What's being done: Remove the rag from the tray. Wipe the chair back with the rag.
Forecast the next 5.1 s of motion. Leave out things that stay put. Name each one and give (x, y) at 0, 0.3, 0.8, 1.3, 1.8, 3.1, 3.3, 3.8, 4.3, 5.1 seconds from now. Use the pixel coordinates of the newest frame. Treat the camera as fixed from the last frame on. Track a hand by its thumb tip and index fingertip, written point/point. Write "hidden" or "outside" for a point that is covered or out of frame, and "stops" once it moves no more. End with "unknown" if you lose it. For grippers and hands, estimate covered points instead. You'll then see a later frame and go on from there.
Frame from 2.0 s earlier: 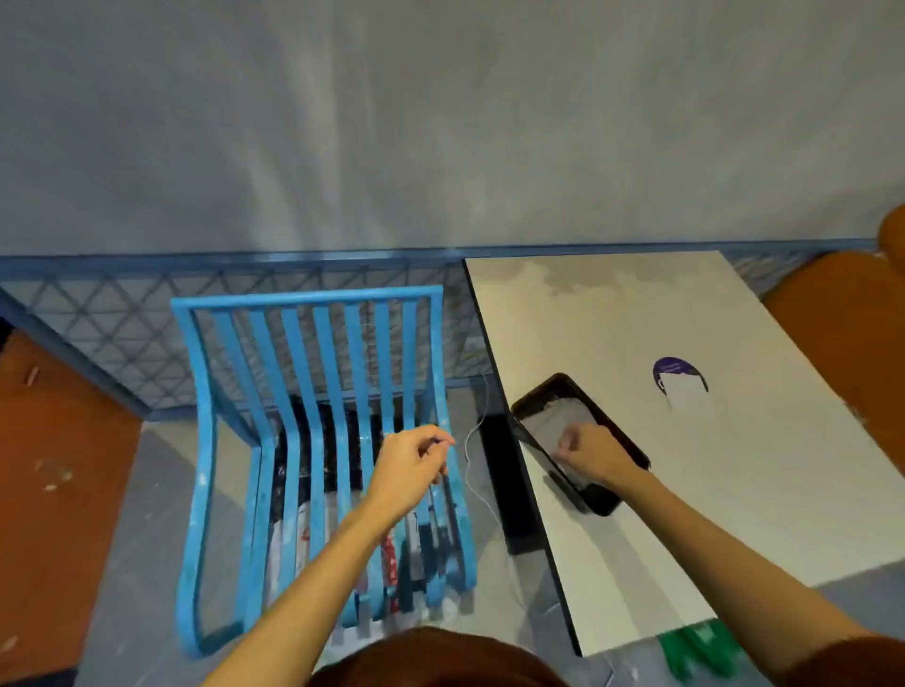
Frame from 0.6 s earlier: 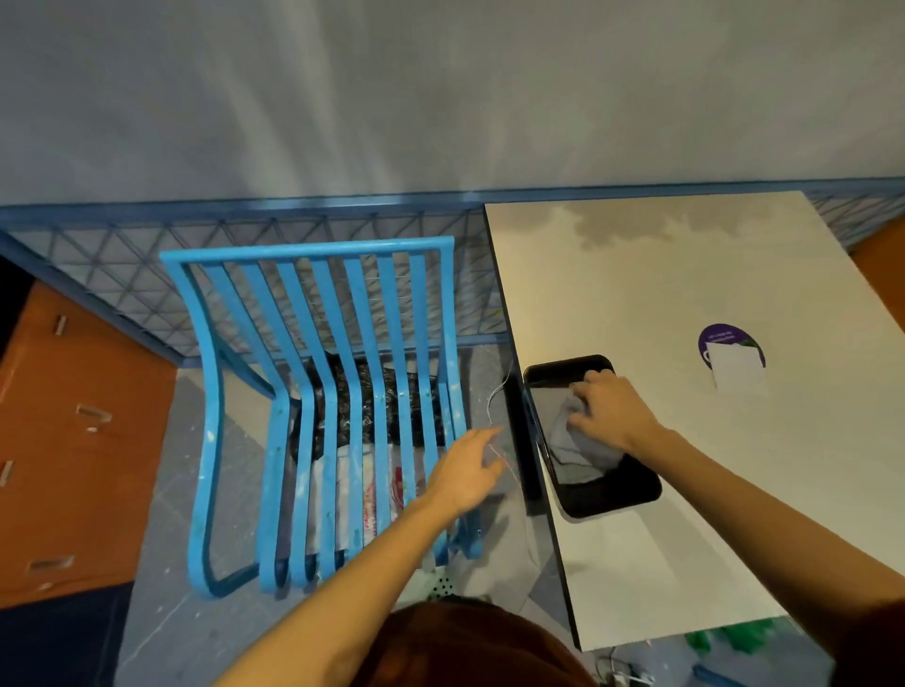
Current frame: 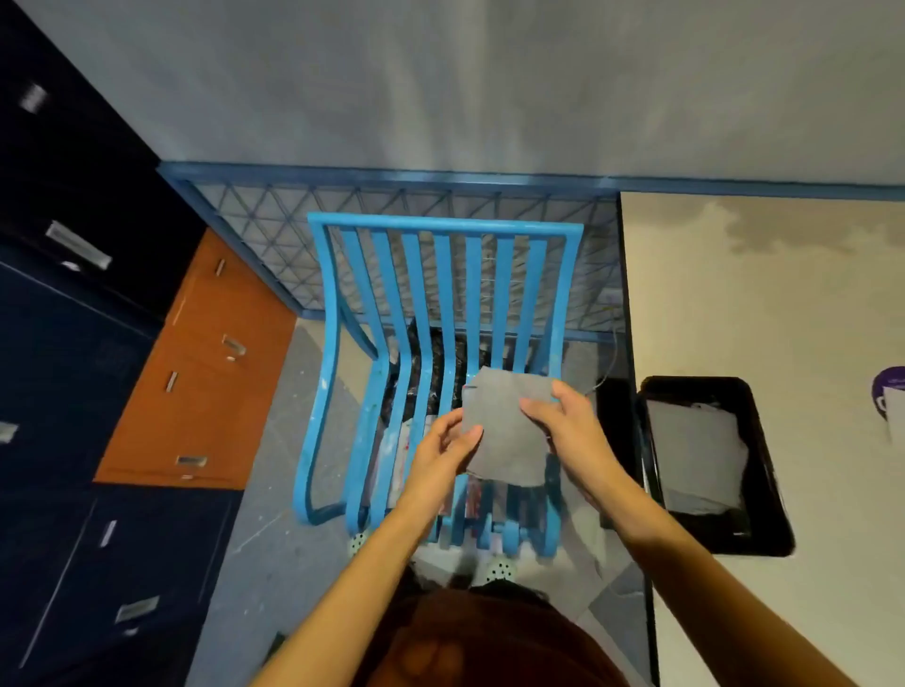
grey rag: (506, 425) (408, 449) (296, 412) (330, 420) (355, 488) (298, 491) (307, 480) (313, 485) (314, 482) (303, 476)
left hand: (482, 428)/(473, 414) (387, 444)/(384, 441) (278, 396)/(276, 405) (284, 423)/(288, 420) (271, 466)/(306, 469) (281, 510)/(274, 487) (311, 483)/(295, 460) (312, 483)/(291, 465) (315, 475)/(298, 458) (269, 500)/(292, 494)
right hand: (521, 402)/(514, 392) (420, 437)/(422, 419) (304, 405)/(304, 398) (341, 402)/(334, 399) (357, 487)/(351, 472) (296, 504)/(282, 483) (318, 488)/(309, 473) (332, 481)/(327, 471) (338, 477)/(329, 466) (285, 522)/(289, 516)

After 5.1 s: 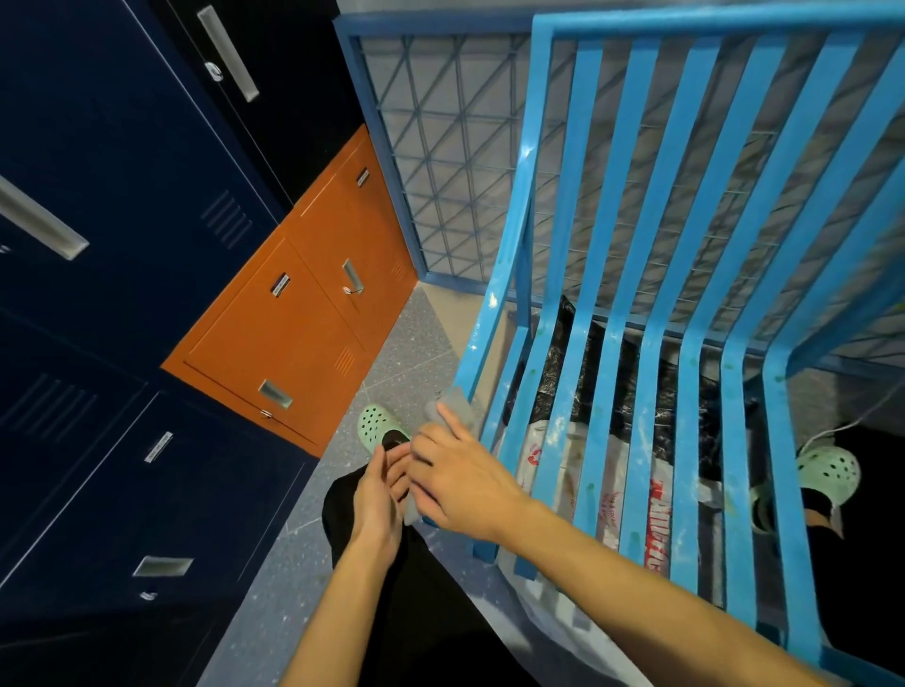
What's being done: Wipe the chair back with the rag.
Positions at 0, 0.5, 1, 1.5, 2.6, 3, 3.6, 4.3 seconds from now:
grey rag: (450, 418) (448, 399) (442, 439) (451, 424) (448, 435) (465, 390) (465, 417) (482, 371)
left hand: (384, 448)/(418, 449) (396, 449)/(418, 449) (416, 444)/(420, 432) (410, 411)/(422, 400) (395, 405)/(427, 398) (408, 411)/(431, 397) (428, 414)/(441, 408) (447, 361)/(466, 394)
right hand: (410, 483)/(414, 477) (427, 421)/(428, 413) (435, 469)/(429, 439) (449, 410)/(440, 405) (441, 435)/(442, 420) (458, 381)/(455, 398) (464, 457)/(451, 410) (490, 397)/(465, 363)

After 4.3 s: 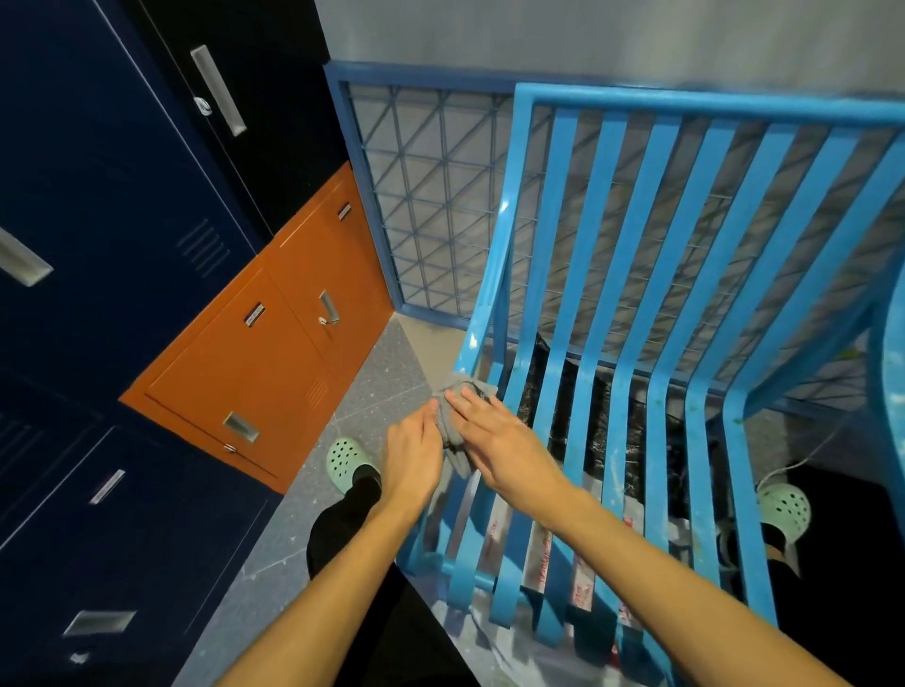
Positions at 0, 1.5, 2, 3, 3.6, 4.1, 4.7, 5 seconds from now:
grey rag: (461, 414) (473, 357) (491, 315) (469, 353) (505, 282) (470, 322) (472, 276) (463, 308)
left hand: (427, 403)/(445, 436) (446, 376)/(460, 416) (447, 374)/(448, 416) (446, 375)/(462, 411) (446, 374)/(453, 414) (441, 371)/(460, 403) (476, 333)/(476, 337) (482, 332)/(477, 334)
right hand: (468, 440)/(445, 405) (478, 381)/(457, 341) (502, 331)/(484, 295) (474, 376)/(454, 346) (517, 279)/(498, 272) (487, 315)/(469, 301) (517, 299)/(476, 275) (497, 331)/(467, 314)

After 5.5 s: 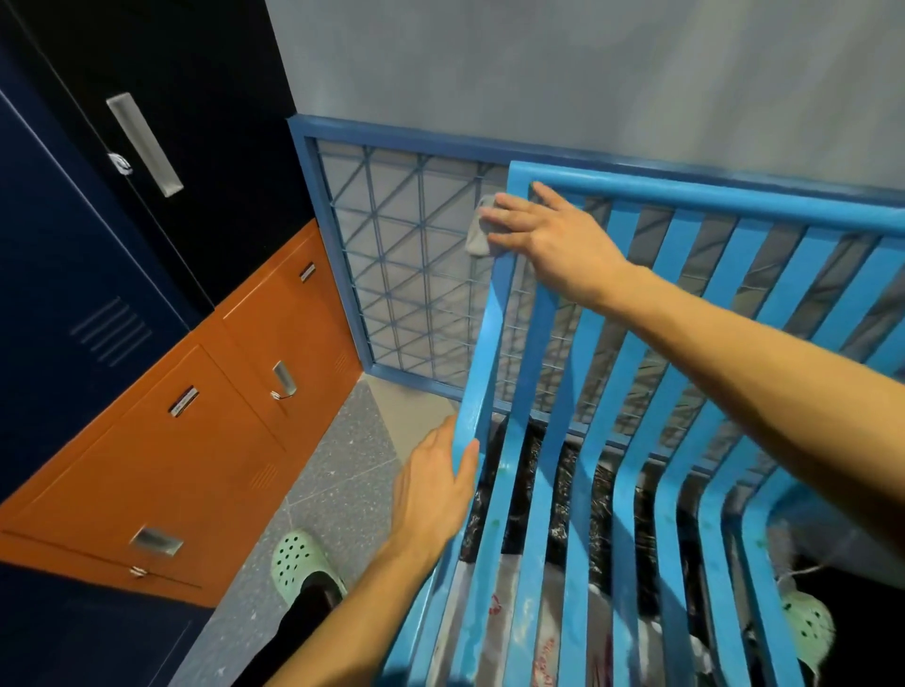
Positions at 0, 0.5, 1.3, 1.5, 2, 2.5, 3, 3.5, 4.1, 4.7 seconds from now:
grey rag: (484, 227) (454, 401) (427, 463) (407, 537) (417, 498) (420, 481) (423, 466) (407, 568) (467, 345) (517, 158)
left hand: (470, 436)/(472, 414) (438, 433)/(452, 442) (376, 554)/(392, 523) (374, 560)/(383, 519) (370, 561)/(397, 538) (370, 564)/(381, 521) (370, 561)/(385, 526) (383, 556)/(404, 530) (488, 324)/(467, 295) (511, 160)/(516, 141)
right hand: (544, 245)/(498, 230) (487, 448)/(447, 415) (462, 487)/(437, 470) (433, 569)/(410, 538) (445, 517)/(424, 495) (393, 669)/(373, 625) (440, 491)/(431, 472) (427, 585)/(398, 550) (509, 308)/(479, 292) (536, 183)/(527, 159)

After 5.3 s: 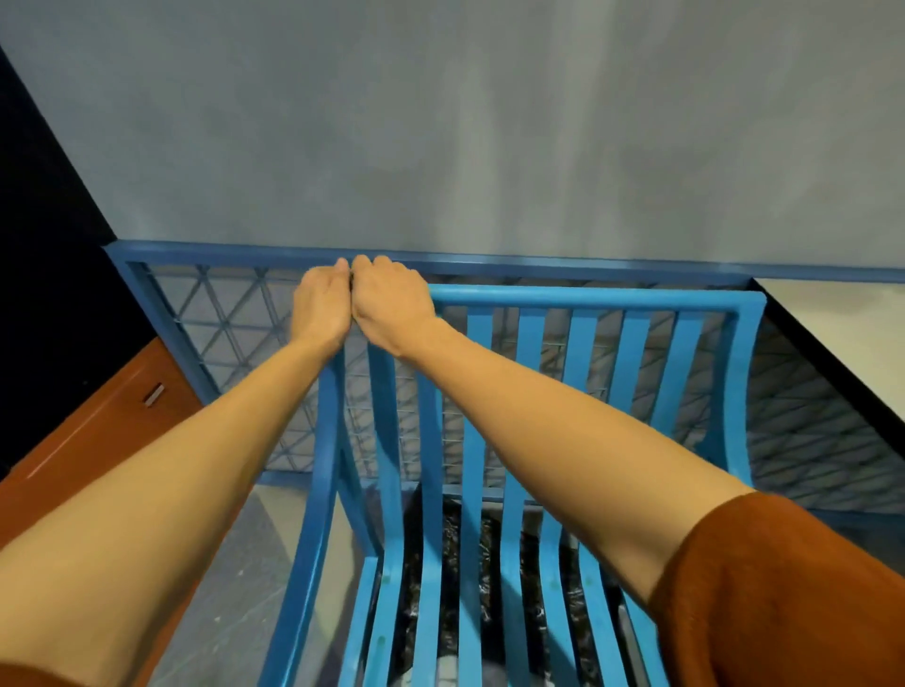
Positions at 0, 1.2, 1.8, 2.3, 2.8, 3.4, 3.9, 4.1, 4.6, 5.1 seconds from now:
grey rag: hidden hidden (559, 281) (512, 281) (464, 282) (689, 283) (729, 340) (725, 426) (732, 336) (743, 508)
left hand: (331, 262)/(351, 285) (453, 288)/(453, 276) (453, 295)/(445, 282) (458, 301)/(446, 289) (446, 302)/(449, 287) (553, 300)/(544, 281) (654, 321)/(648, 279) stops
right hand: (363, 284)/(364, 273) (541, 274)/(545, 290) (570, 282)/(576, 294) (681, 272)/(674, 298) (474, 288)/(478, 291) (704, 287)/(696, 290) (736, 346)/(770, 307) (728, 433)/(758, 394) (741, 326)/(771, 294) (741, 502)/(735, 486)

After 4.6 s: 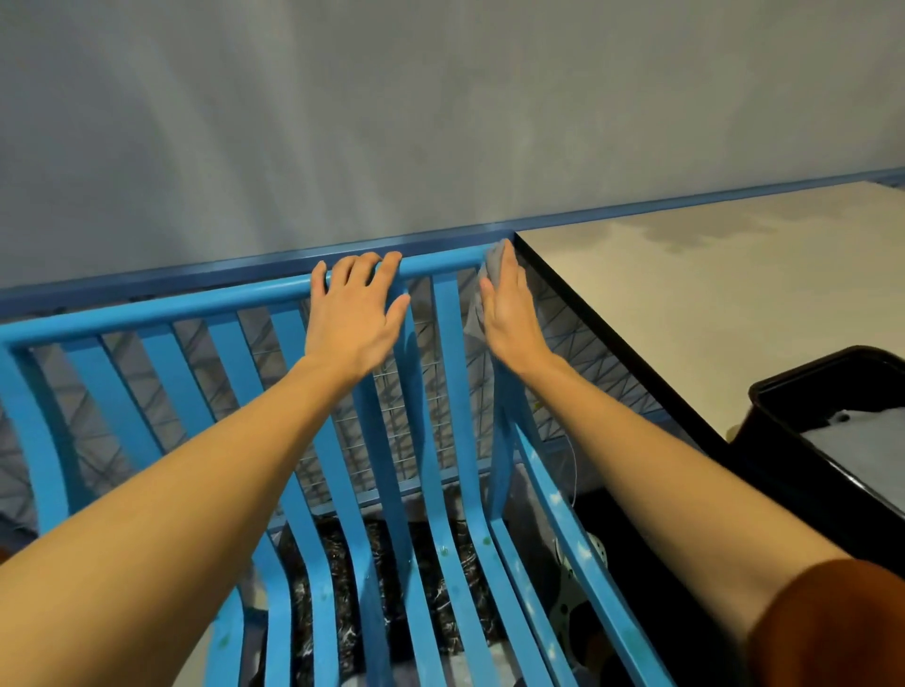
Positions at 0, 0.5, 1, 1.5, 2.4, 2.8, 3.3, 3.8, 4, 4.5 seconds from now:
grey rag: (485, 288) (525, 441) (522, 435) (540, 488) (595, 594) (595, 590) outside outside outside (610, 611)
left hand: (404, 290)/(392, 250) (406, 292)/(391, 251) (409, 297)/(392, 252) (430, 313)/(413, 263) (584, 542)/(570, 505) (593, 555)/(571, 504) (589, 569)/(569, 501) stops
right hand: (486, 277)/(507, 243) (521, 436)/(519, 423) (523, 411)/(530, 383) (538, 465)/(539, 446) (586, 557)/(588, 551) (588, 552)/(592, 554) (648, 666)/(645, 653) outside outside (609, 585)/(613, 580)

